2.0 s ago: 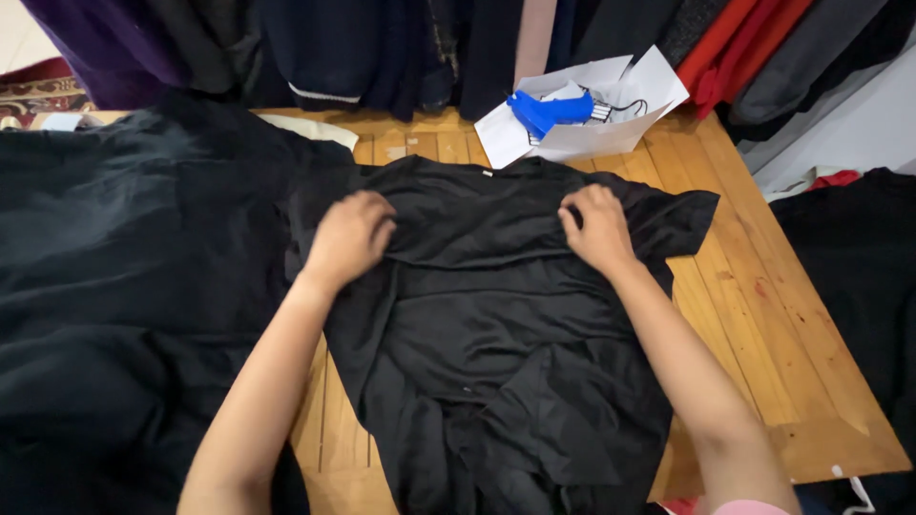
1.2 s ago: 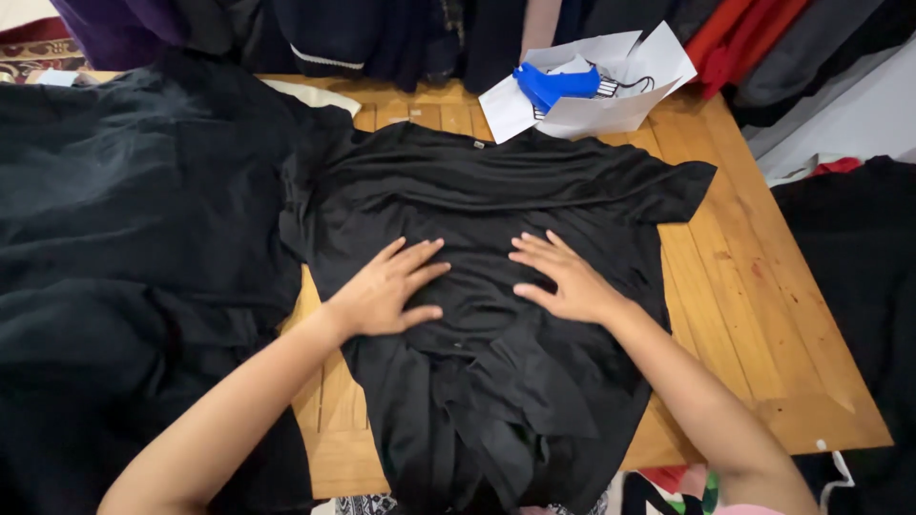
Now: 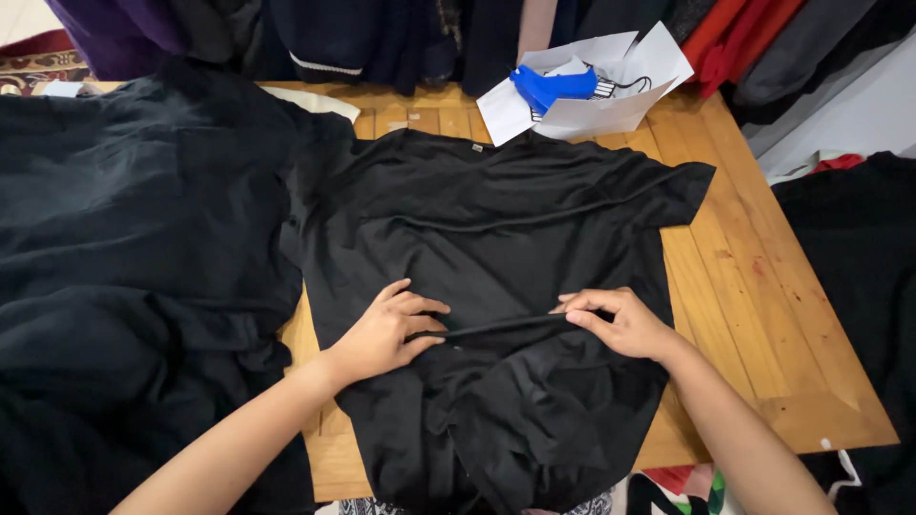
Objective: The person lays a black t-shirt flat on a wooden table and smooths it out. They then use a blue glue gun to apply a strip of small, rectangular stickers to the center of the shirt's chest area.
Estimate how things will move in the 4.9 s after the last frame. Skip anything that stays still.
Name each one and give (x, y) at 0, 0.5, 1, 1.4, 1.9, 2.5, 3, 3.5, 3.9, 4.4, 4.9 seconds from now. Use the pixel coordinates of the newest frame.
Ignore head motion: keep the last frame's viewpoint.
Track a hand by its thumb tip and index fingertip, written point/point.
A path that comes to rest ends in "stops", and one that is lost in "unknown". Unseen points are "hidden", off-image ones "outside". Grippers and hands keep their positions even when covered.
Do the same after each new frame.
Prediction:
black t-shirt: (487, 296) (489, 304) (490, 308) (492, 307) (490, 310) (490, 316) (487, 327) stops
left hand: (442, 342)/(443, 332) (440, 304)/(444, 302) (398, 239)/(372, 199) (422, 213)/(413, 188) (424, 186)/(420, 170) (388, 170)/(373, 159) (353, 182)/(341, 186) (425, 197)/(396, 172) (406, 192)/(389, 163) stops
right hand: (567, 315)/(563, 319) (566, 299)/(554, 296) (551, 263)/(565, 220) (521, 222)/(525, 191) (510, 184)/(502, 168) (533, 183)/(540, 170) (513, 221)/(523, 192) (488, 193)/(491, 172) (514, 205)/(516, 203) (551, 213)/(560, 211) (595, 201)/(602, 201)

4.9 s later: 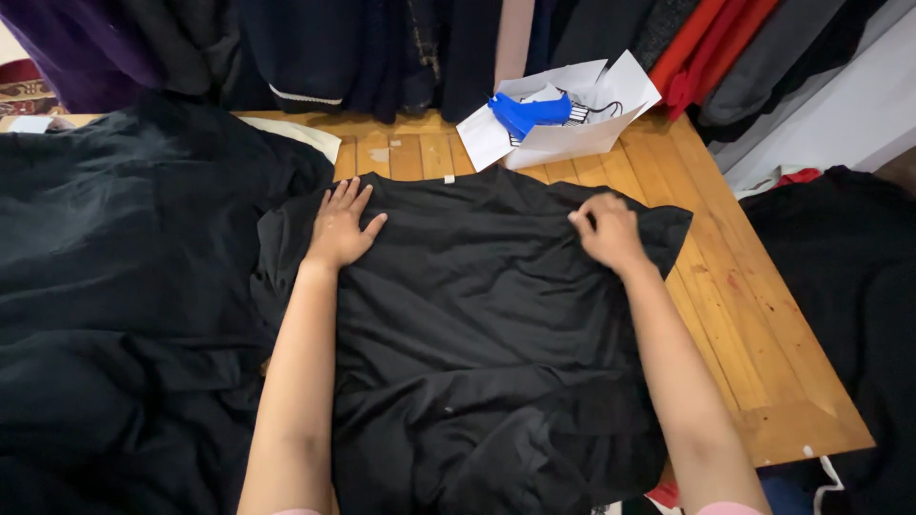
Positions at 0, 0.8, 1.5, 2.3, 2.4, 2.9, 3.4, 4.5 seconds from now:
black t-shirt: (475, 340) (477, 340) (474, 337) (471, 346) (472, 352) (474, 371) (468, 360) (473, 383)
left hand: (387, 216)/(370, 188) (386, 218)/(371, 190) (379, 200)/(376, 191) (400, 215)/(375, 195) (401, 224)/(374, 201) (382, 231)/(373, 216) (335, 197)/(322, 190) (395, 239)/(382, 215)
right hand: (574, 217)/(580, 216) (619, 189)/(631, 188) (532, 206)/(539, 191) (513, 213)/(535, 196) (512, 224)/(536, 205) (522, 238)/(540, 227) (543, 192)/(548, 187) (528, 231)/(538, 214)

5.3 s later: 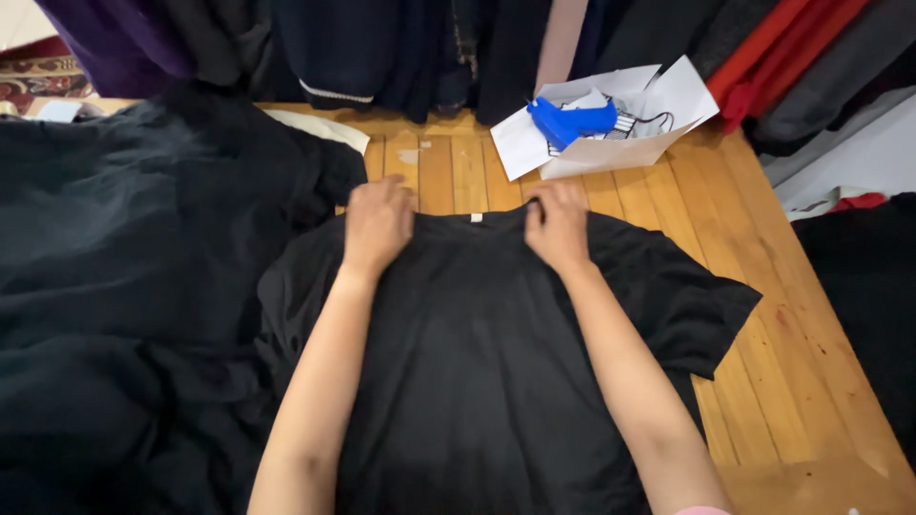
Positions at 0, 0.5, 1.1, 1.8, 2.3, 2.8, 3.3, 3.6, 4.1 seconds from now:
left hand: (412, 201)/(410, 197) (452, 226)/(461, 216) (394, 227)/(382, 217) (377, 210)/(364, 205) (376, 209)/(363, 206) (377, 209)/(364, 206) (376, 210)/(365, 205) (370, 211)/(368, 208) (376, 228)/(366, 211)
right hand: (532, 204)/(528, 196) (492, 272)/(510, 274) (593, 237)/(603, 210) (593, 314)/(609, 314) (540, 331)/(549, 309) (511, 336)/(503, 306) (514, 322)/(513, 324) (519, 355)/(523, 353) (544, 226)/(556, 205)

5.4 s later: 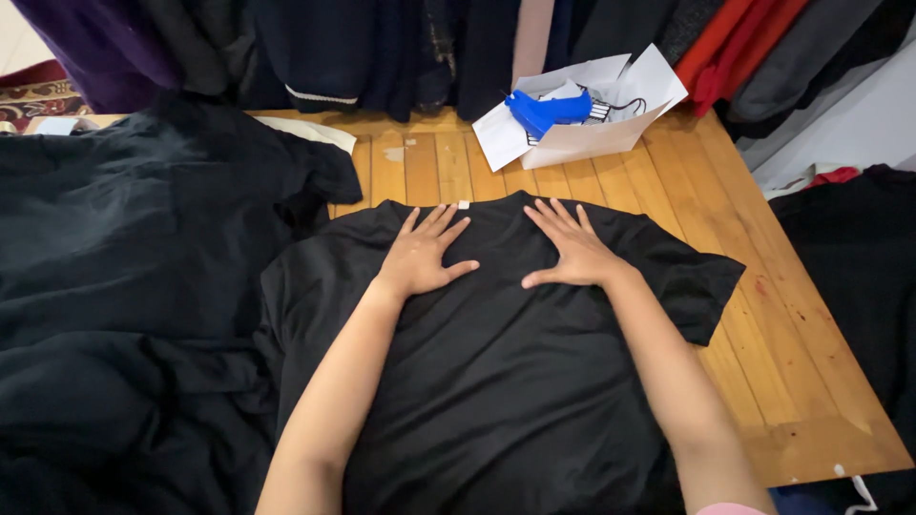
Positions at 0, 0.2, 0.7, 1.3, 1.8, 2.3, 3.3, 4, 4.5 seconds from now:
blue tagging gun: (542, 113) (542, 113) (542, 113) (542, 113) (546, 114) (541, 120) (570, 100) (578, 95) (579, 92)
left hand: (478, 266)/(468, 222) (474, 260)/(464, 219) (431, 226)/(422, 196) (406, 201)/(399, 171) (476, 154)/(470, 125) (491, 146)/(496, 131) (545, 140)/(530, 134) (548, 140)/(542, 127) (537, 119)/(534, 112)
right hand: (521, 288)/(524, 211) (533, 301)/(531, 225) (478, 226)/(494, 195) (487, 210)/(499, 181) (581, 103)/(569, 91) (567, 133)/(538, 109) (594, 120)/(572, 84) (597, 116)/(581, 76) (601, 109)/(582, 73)

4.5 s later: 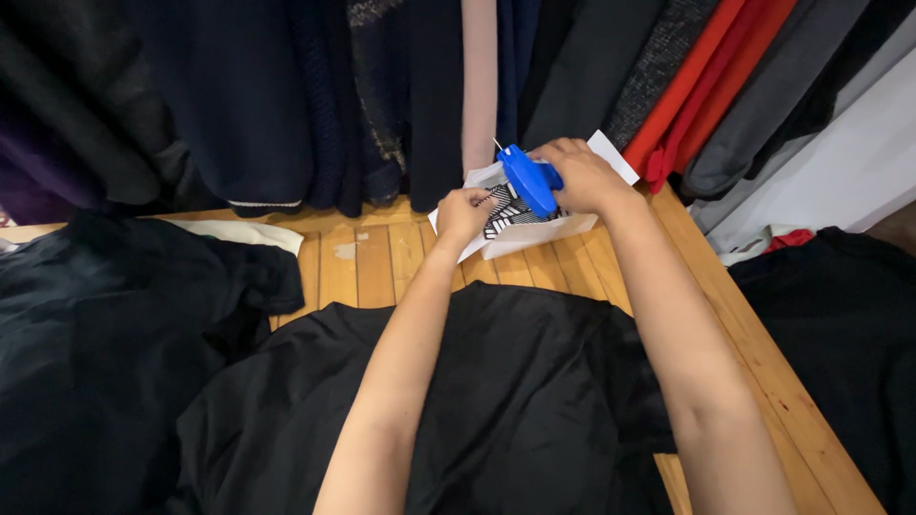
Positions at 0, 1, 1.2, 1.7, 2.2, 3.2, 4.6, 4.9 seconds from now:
blue tagging gun: (531, 182) (495, 242) (488, 280) (473, 408) (464, 359) (454, 367) (451, 395) (453, 400)
black-and-white striped tag: (497, 200) (408, 238) (415, 263) (409, 308) (408, 315) (420, 355) stops
left hand: (494, 201)/(491, 193) (410, 229)/(399, 235) (414, 256)/(413, 247) (409, 309)/(412, 295) (405, 318)/(402, 304) (417, 350)/(427, 331) (425, 304)/(424, 304) (419, 304)/(415, 295)
right hand: (556, 195)/(533, 160) (519, 265)/(495, 208) (518, 299)/(495, 250) (503, 416)/(471, 378) (476, 385)/(460, 337) (460, 358)/(460, 340) (451, 367)/(448, 359) (452, 368)/(449, 363)

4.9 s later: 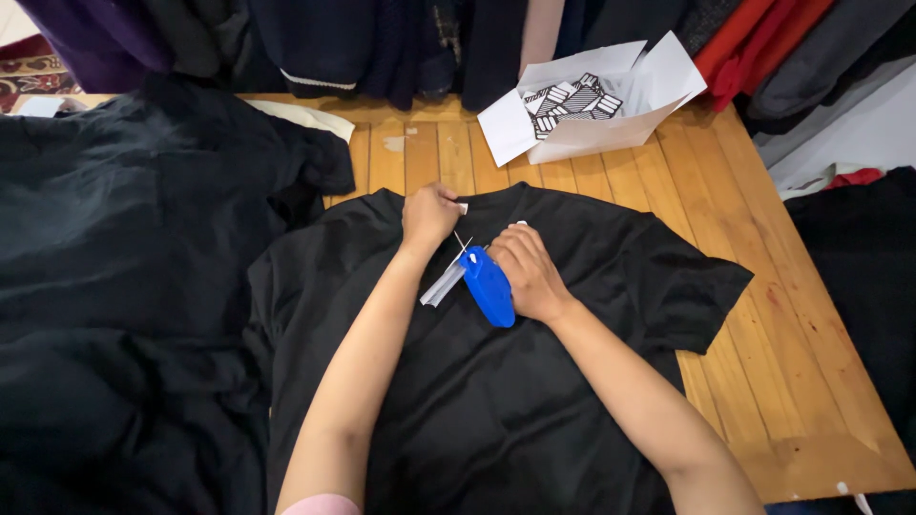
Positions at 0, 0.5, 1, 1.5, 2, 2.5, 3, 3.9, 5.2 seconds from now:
blue tagging gun: (490, 286) (494, 286) (496, 275) (493, 270) (520, 291) (517, 288) (517, 285) (494, 272) (500, 273)
black-and-white striped tag: (465, 248) (468, 251) (471, 237) (466, 230) (492, 254) (494, 248) (488, 271) (471, 242) (471, 247)
left hand: (458, 209)/(454, 200) (451, 224)/(435, 215) (451, 215)/(449, 206) (465, 220)/(463, 210) (463, 220)/(461, 210) (463, 219)/(462, 205) (464, 217)/(463, 204) (466, 223)/(463, 207) (465, 230)/(464, 211)
right hand: (491, 258)/(488, 254) (496, 258)/(492, 253) (499, 253)/(495, 249) (496, 252)/(494, 243) (517, 261)/(519, 253) (516, 262)/(516, 257) (515, 276)/(519, 267) (501, 257)/(497, 246) (504, 255)/(499, 248)

